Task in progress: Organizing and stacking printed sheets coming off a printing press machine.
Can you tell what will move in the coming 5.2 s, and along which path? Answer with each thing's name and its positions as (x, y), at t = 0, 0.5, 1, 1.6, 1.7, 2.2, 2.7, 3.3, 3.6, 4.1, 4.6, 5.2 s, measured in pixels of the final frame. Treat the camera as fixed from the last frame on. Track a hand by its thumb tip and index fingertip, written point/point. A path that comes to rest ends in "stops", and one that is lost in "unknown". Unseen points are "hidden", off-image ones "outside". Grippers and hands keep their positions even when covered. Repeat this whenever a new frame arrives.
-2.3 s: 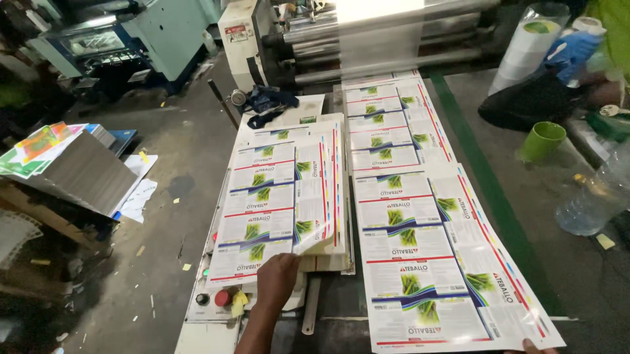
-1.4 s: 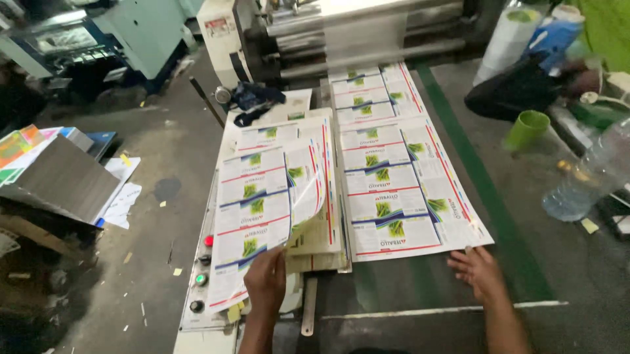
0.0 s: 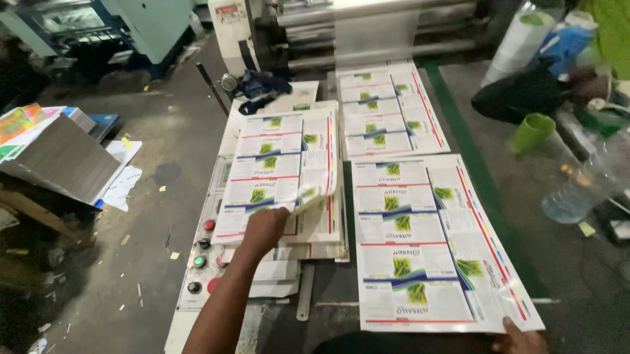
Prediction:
printed label sheet: hidden (420, 195) (407, 125) (407, 125) (407, 125) (407, 125) (407, 125) (407, 125) (407, 125) (407, 125) hidden hidden
printed label sheet: (278, 172) (291, 189) (278, 190) (372, 222) (396, 222) (438, 228) (420, 198) (421, 148) stops
printed label sheet: hidden hidden (276, 202) (276, 202) (276, 202) (294, 185) (298, 194) (339, 218) (363, 230) (435, 234) (437, 248) (423, 176)
printed label sheet: hidden hidden hidden hidden hidden hidden hidden (288, 156) (288, 156) (287, 175) (276, 175) (293, 178)
left hand: (285, 220)/(283, 223) (304, 242)/(295, 243) (297, 229)/(295, 227) (344, 272)/(345, 263) (335, 270)/(332, 258) (299, 246)/(300, 241) (302, 238)/(299, 236) (384, 288)/(382, 278) (344, 262)/(342, 255) (296, 242)/(296, 236) (285, 223)/(282, 228) (297, 241)/(295, 236)

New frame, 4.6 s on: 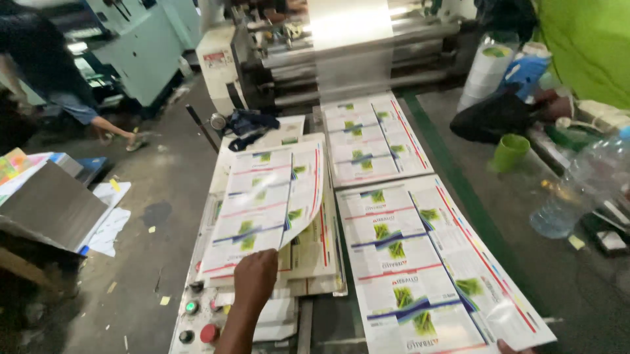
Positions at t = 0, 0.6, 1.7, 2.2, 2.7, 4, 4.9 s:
printed label sheet: (425, 267) (403, 197) (374, 119) (374, 119) (374, 119) (374, 119) hidden
printed label sheet: (266, 205) (286, 200) hidden (414, 251) (402, 207) (380, 131) (380, 131)
printed label sheet: hidden hidden (256, 203) (268, 201) (270, 196) (417, 244) (403, 216)
left hand: (276, 252)/(274, 257) (290, 270)/(288, 265) (297, 267)/(288, 239) (274, 243)/(273, 247) (287, 259)/(283, 258) (296, 273)/(293, 249) (287, 260)/(285, 258)
right hand: (496, 337)/(493, 326) (456, 268)/(452, 266) unknown

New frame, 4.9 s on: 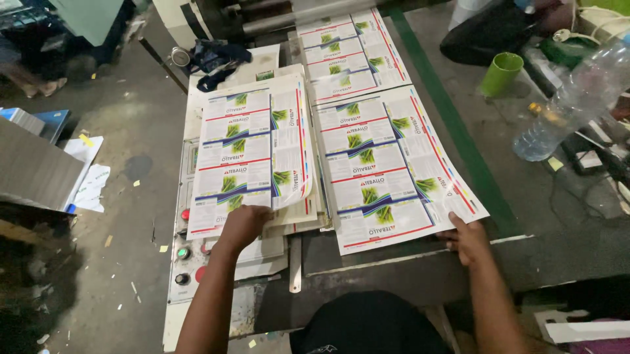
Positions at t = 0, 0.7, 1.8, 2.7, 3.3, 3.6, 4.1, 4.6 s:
printed label sheet: (389, 165) (359, 60) (359, 60) (359, 60) (359, 60) (359, 60) hidden hidden
printed label sheet: (251, 155) (302, 208) (405, 192) (362, 83) stops
printed label sheet: hidden (235, 134) (252, 151) (273, 165) (348, 195) (394, 190) (403, 191) (385, 159)
printed label sheet: hidden hidden hidden hidden (244, 169) (255, 157) (258, 160) (260, 163)
left hand: (272, 217)/(270, 215) (367, 267)/(362, 255) (261, 204)/(258, 207) (307, 225)/(309, 218) (294, 231)/(289, 218) (274, 226)/(272, 218) (270, 214)/(267, 214) (270, 219)/(267, 215)
right hand: (451, 216)/(451, 213) (371, 250)/(365, 250) (474, 265)/(470, 260) (400, 243)/(397, 233) (426, 245)/(423, 241) (469, 252)/(468, 247) (480, 261)/(478, 255) (457, 224)/(454, 220)

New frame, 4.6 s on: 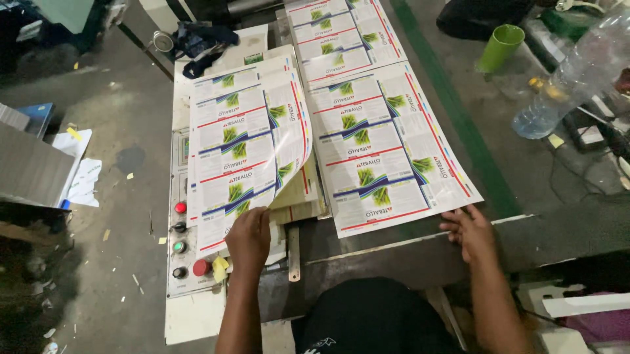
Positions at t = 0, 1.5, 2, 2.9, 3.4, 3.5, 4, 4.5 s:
printed label sheet: (384, 146) (341, 13) (341, 13) (341, 13) (341, 13) (341, 13) hidden hidden
printed label sheet: (251, 157) (413, 182) (396, 170) (372, 60) stops
printed label sheet: hidden (258, 136) (246, 135) (286, 157) (333, 205) (358, 196) (421, 180) (395, 156)
printed label sheet: hidden hidden hidden hidden (245, 156) (245, 156) (258, 150) (248, 159)
left hand: (267, 212)/(263, 209) (275, 207)/(272, 200) (257, 185)/(256, 185) (320, 216)/(323, 207) (339, 237)/(337, 227) (322, 231)/(321, 221) (258, 214)/(259, 209) (254, 206)/(250, 205)
right hand: (458, 209)/(455, 205) (470, 248)/(472, 239) (454, 233)/(455, 226) (390, 228)/(384, 216) (409, 234)/(405, 233) (428, 234)/(423, 231) (487, 245)/(485, 238) (449, 210)/(447, 204)

